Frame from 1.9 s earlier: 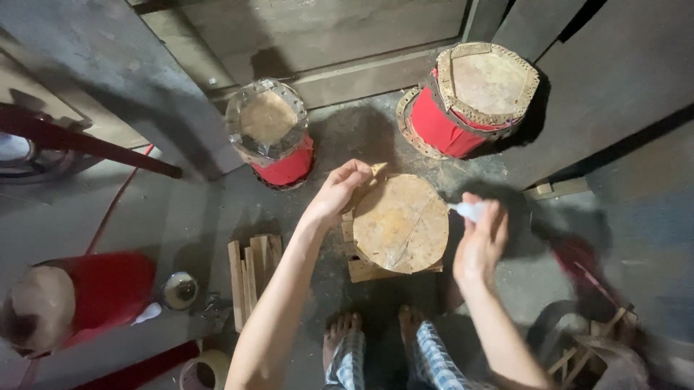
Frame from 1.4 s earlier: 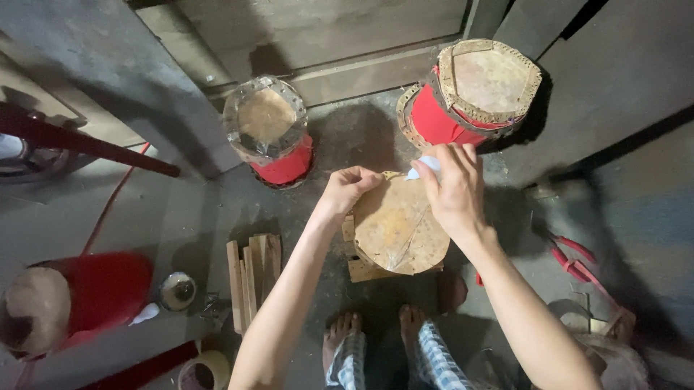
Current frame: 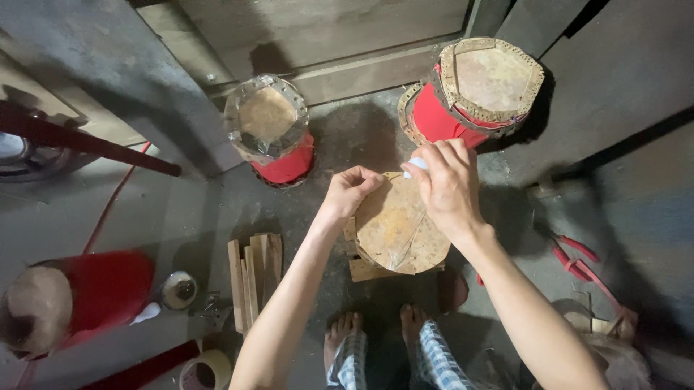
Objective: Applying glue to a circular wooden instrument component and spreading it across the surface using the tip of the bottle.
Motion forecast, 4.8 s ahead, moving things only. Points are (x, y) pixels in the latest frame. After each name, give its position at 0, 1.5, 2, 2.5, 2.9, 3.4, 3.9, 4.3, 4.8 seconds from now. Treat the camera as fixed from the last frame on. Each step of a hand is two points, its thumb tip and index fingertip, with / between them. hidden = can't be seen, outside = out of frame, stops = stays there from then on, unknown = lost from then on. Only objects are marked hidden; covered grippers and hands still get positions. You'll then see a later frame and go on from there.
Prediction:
small white glue bottle: (415, 167) (428, 163) (456, 135) (412, 156) (407, 161) (408, 167) stops
right hand: (401, 165)/(414, 160) (443, 148)/(442, 153) (464, 138)/(459, 145) (409, 169)/(417, 154) (406, 174)/(412, 160) (409, 176)/(407, 164) stops

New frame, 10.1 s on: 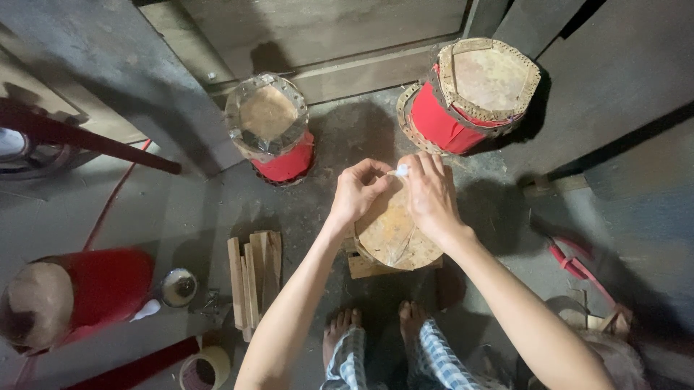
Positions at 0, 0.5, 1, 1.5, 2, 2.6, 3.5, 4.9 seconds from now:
small white glue bottle: (402, 170) (403, 170) (433, 166) (431, 168) (427, 174) (448, 173) (424, 183) (467, 197)
left hand: (391, 182)/(390, 173) (392, 182)/(391, 173) (392, 178)/(393, 171) (361, 198)/(363, 194) (363, 205)/(362, 200) (361, 206)/(357, 200) (362, 205)/(360, 198) (360, 207)/(363, 196)
right hand: (405, 176)/(404, 168) (407, 175)/(405, 166) (422, 176)/(429, 164) (419, 180)/(427, 168) (418, 187)/(423, 177) (436, 182)/(441, 172) (417, 196)/(424, 192) (455, 195)/(451, 192)

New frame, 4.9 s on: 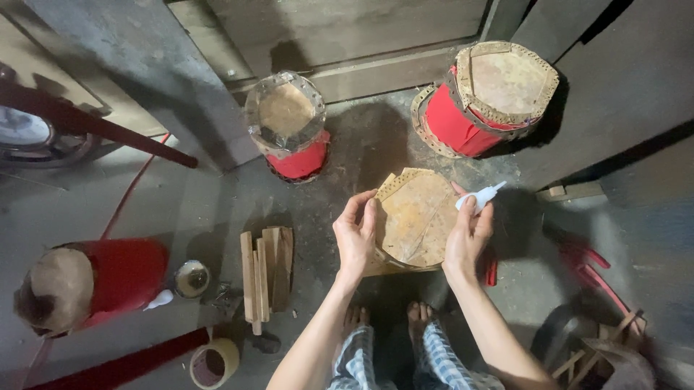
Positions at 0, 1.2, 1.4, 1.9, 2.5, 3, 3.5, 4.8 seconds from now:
small white glue bottle: (480, 197) (485, 239) (486, 236) (463, 208) (421, 205) (408, 207) (413, 212) (394, 208)
right hand: (469, 194)/(465, 192) (455, 239)/(469, 235) (455, 240)/(470, 233) (460, 223)/(461, 198) (421, 218)/(415, 193) (416, 216)/(400, 198) (417, 223)/(411, 205) (400, 214)/(390, 200)

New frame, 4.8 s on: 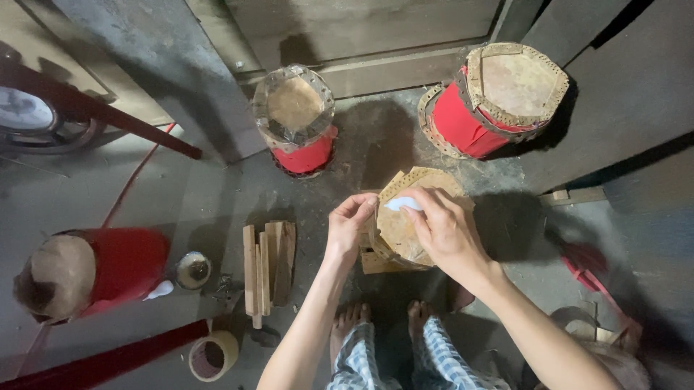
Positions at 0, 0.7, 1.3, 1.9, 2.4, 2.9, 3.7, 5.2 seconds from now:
small white glue bottle: (402, 204) (395, 200) (391, 202) (390, 204) (397, 201) (407, 194) (421, 167) (388, 190)
right hand: (408, 210)/(399, 196) (398, 206)/(390, 193) (399, 205)/(383, 192) (397, 206)/(380, 194) (406, 206)/(388, 193) (412, 201)/(404, 186) (425, 175)/(422, 167) (387, 199)/(383, 188)

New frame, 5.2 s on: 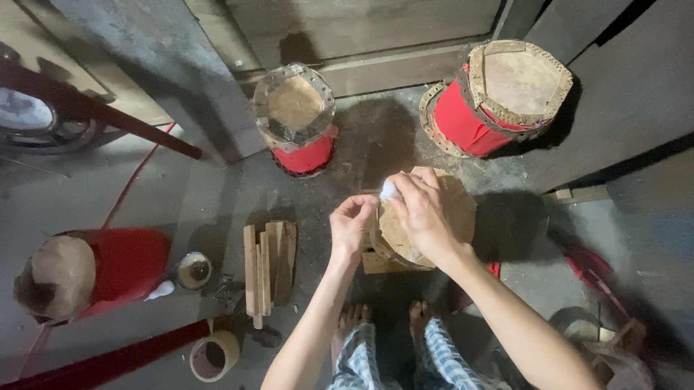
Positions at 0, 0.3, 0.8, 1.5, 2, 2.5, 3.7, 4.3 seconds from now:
left hand: (379, 202)/(376, 200) (379, 202)/(376, 199) (377, 202)/(375, 199) (376, 200)/(375, 199) (377, 201)/(376, 198) (390, 215)/(372, 192) (388, 206)/(378, 199) (387, 209)/(378, 199)

